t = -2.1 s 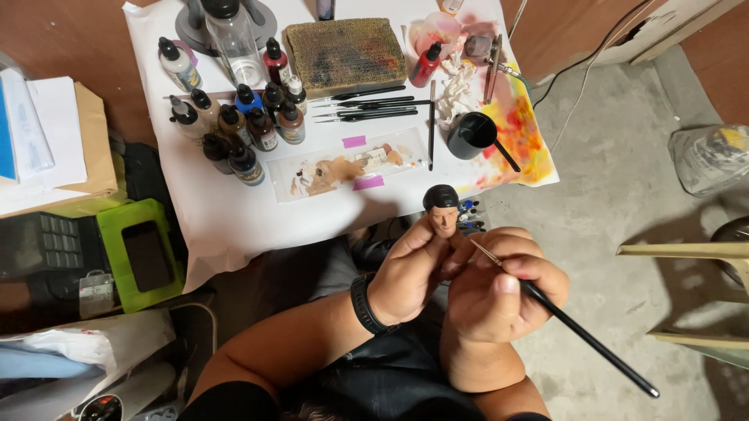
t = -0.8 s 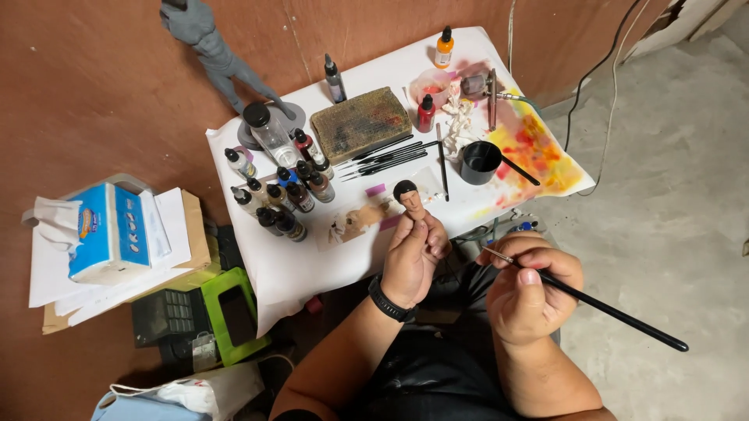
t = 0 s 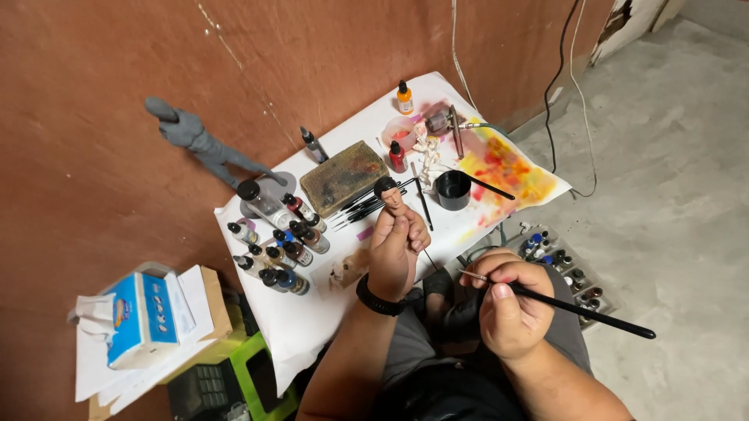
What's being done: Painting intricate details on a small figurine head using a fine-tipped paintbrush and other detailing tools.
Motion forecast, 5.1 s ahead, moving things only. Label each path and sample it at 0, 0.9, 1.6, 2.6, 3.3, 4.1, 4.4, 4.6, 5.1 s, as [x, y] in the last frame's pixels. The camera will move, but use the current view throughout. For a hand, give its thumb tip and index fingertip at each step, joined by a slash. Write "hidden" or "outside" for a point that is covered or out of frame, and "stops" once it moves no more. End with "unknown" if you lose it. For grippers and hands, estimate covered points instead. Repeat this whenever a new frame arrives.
small black-haired figurine head: [390, 194] [383, 189] [383, 190] [409, 223] [408, 225] [412, 229] stops
long black fine-tipped paintbrush: [558, 304] [556, 301] [555, 301] [474, 307] [457, 305] [460, 308] [480, 308] [473, 313] [491, 306]
left hand: [404, 216]/[410, 217] [400, 212]/[410, 215] [400, 215]/[409, 216] [423, 247]/[426, 254] [423, 256]/[425, 258] [422, 252]/[428, 259] [422, 259]/[426, 262] [422, 258]/[428, 264] [427, 263]/[438, 259]
right hand: [499, 284]/[495, 278] [499, 283]/[495, 278] [497, 283]/[493, 278] [445, 318]/[435, 303] [427, 312]/[425, 296] [432, 317]/[427, 299] [457, 314]/[449, 294] [447, 322]/[438, 304] [468, 312]/[461, 288]

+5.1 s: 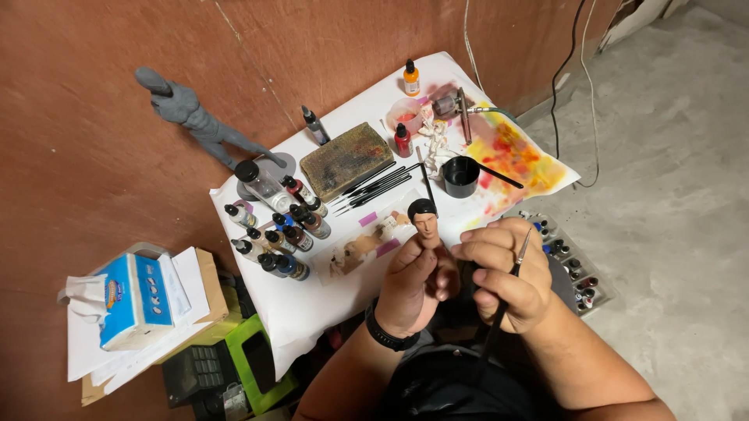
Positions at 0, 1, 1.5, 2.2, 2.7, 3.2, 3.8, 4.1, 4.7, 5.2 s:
small black-haired figurine head: [424, 219] [435, 215] [439, 217] [441, 221] [441, 224] [442, 227] [423, 224] [408, 218] [390, 224] [396, 231]
long black fine-tipped paintbrush: [504, 299] [487, 293] [501, 288] [495, 295] [495, 298] [498, 302] [514, 288] [533, 294] [555, 385] [500, 336]
left hand: [433, 251]/[444, 247] [441, 249]/[451, 247] [445, 248]/[453, 250] [445, 253]/[452, 256] [444, 256]/[452, 261] [445, 258]/[454, 264] [431, 249]/[439, 251] [421, 247]/[432, 240] [392, 251]/[415, 248] [401, 256]/[424, 248]
right hand: [481, 304]/[473, 280] [466, 291]/[462, 265] [481, 284]/[473, 256] [472, 302]/[466, 275] [473, 307]/[466, 279] [477, 312]/[470, 282] [491, 274]/[494, 257] [511, 276]/[515, 266] [563, 420]/[574, 413] [472, 356]/[483, 322]

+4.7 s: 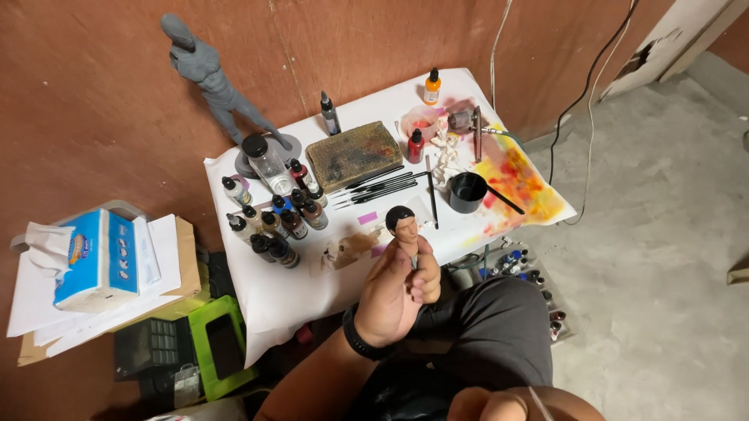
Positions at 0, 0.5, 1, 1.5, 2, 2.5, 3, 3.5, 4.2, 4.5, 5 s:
small black-haired figurine head: [403, 225] [405, 232] [427, 251] [425, 252] [428, 253] [429, 254] [425, 251] [428, 253] stops
long black fine-tipped paintbrush: [543, 409] [505, 352] [478, 330] [474, 328] [486, 333] [475, 331] [476, 334] [481, 341] [481, 340] [494, 354] [475, 346]
left hand: [402, 251]/[423, 252] [408, 258]/[429, 254] [428, 279]/[447, 276] [426, 280]/[440, 288] [429, 280]/[452, 278] [430, 282]/[444, 272] [426, 276]/[446, 273] [429, 280]/[446, 267] [427, 280]/[443, 273] [426, 278]/[450, 285] [429, 280]/[447, 275]
right hand: outside [474, 369]/[490, 337] [448, 330]/[474, 308] [443, 328]/[468, 306] [458, 332]/[481, 313] [449, 331]/[467, 309] [459, 328]/[476, 310] [448, 339]/[477, 330] [447, 341]/[476, 331] [465, 359]/[487, 343] [441, 351]/[467, 336]

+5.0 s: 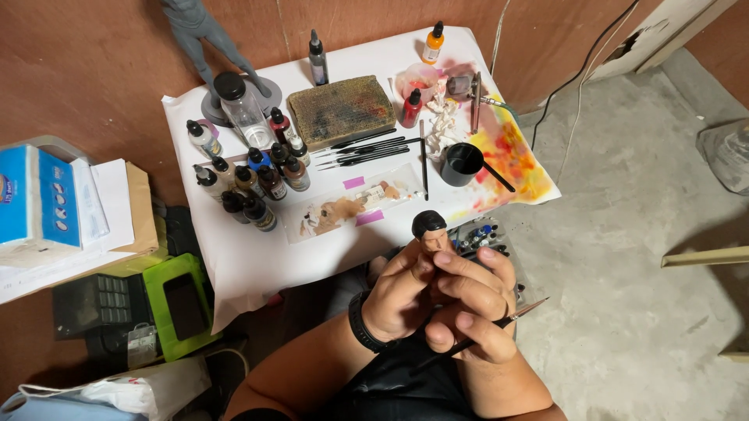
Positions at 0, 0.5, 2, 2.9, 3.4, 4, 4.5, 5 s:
small black-haired figurine head: [431, 232] [432, 232] [430, 226] [364, 217] [326, 214] [309, 215] [314, 195] [359, 209]
long black fine-tipped paintbrush: [481, 333] [484, 334] [512, 323] [436, 246] [419, 154] [419, 151] [459, 219] [461, 281]
black flat-tipped paintbrush: [424, 160] [424, 160] [424, 160] [424, 160] [424, 160] [428, 189] [431, 214] [426, 258]
left hand: [426, 258]/[447, 254] [427, 258]/[451, 259] [428, 254]/[451, 259] [366, 236]/[384, 238] [327, 231]/[346, 233] [310, 233]/[329, 235] [316, 212]/[335, 215] [356, 225]/[375, 230]
right hand: [443, 337]/[472, 323] [448, 336]/[476, 322] [491, 322]/[505, 305] [434, 203]/[441, 199] [430, 151]/[423, 148] [426, 151]/[425, 145] [431, 209]/[438, 201] [432, 266]/[445, 261]

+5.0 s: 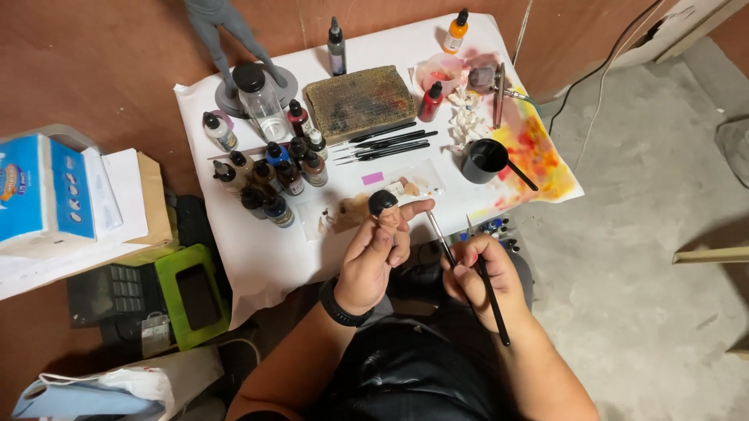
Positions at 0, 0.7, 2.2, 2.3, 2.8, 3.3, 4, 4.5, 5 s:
small black-haired figurine head: [385, 209] [401, 209] [429, 233] stops
long black fine-tipped paintbrush: [487, 283] [522, 298] [522, 332] [522, 332] [523, 333] [523, 334] stops
black flat-tipped paintbrush: [452, 260] [477, 288] [520, 318] [520, 316] [521, 317] [517, 321] stops
left hand: [382, 226]/[402, 231] [399, 230]/[421, 238] [423, 255]/[448, 254] [423, 255]/[447, 253] [424, 255]/[446, 256] [423, 255]/[449, 257] [425, 254]/[444, 260] [426, 254]/[444, 255] [425, 253]/[449, 253]
right hand: [457, 267]/[470, 263] [479, 282]/[479, 272] [505, 309]/[511, 300] [503, 308]/[509, 298] [506, 310]/[511, 300] [502, 313]/[507, 303] [500, 313]/[509, 308] stops

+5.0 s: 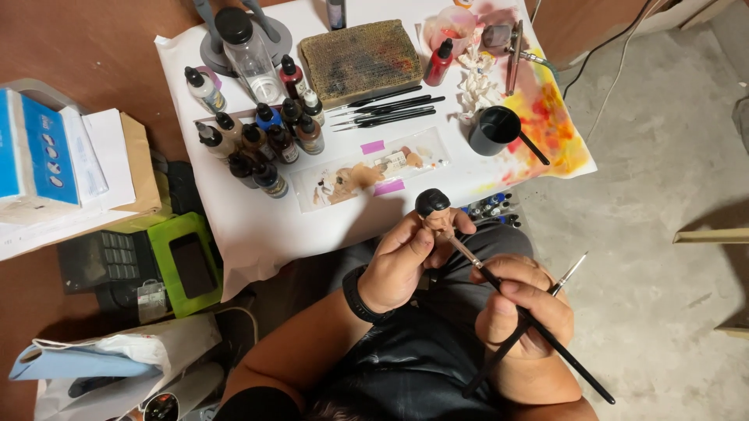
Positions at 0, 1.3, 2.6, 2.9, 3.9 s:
black flat-tipped paintbrush: [530, 317] [544, 309] [529, 316] [524, 317] [537, 300]
left hand: [428, 230]/[454, 231] [430, 235]/[440, 246] [428, 233]/[449, 236] stops
right hand: [502, 298]/[511, 292] [517, 293]/[521, 284] [501, 297]/[509, 291] [497, 297]/[502, 290] [503, 284]/[507, 280]

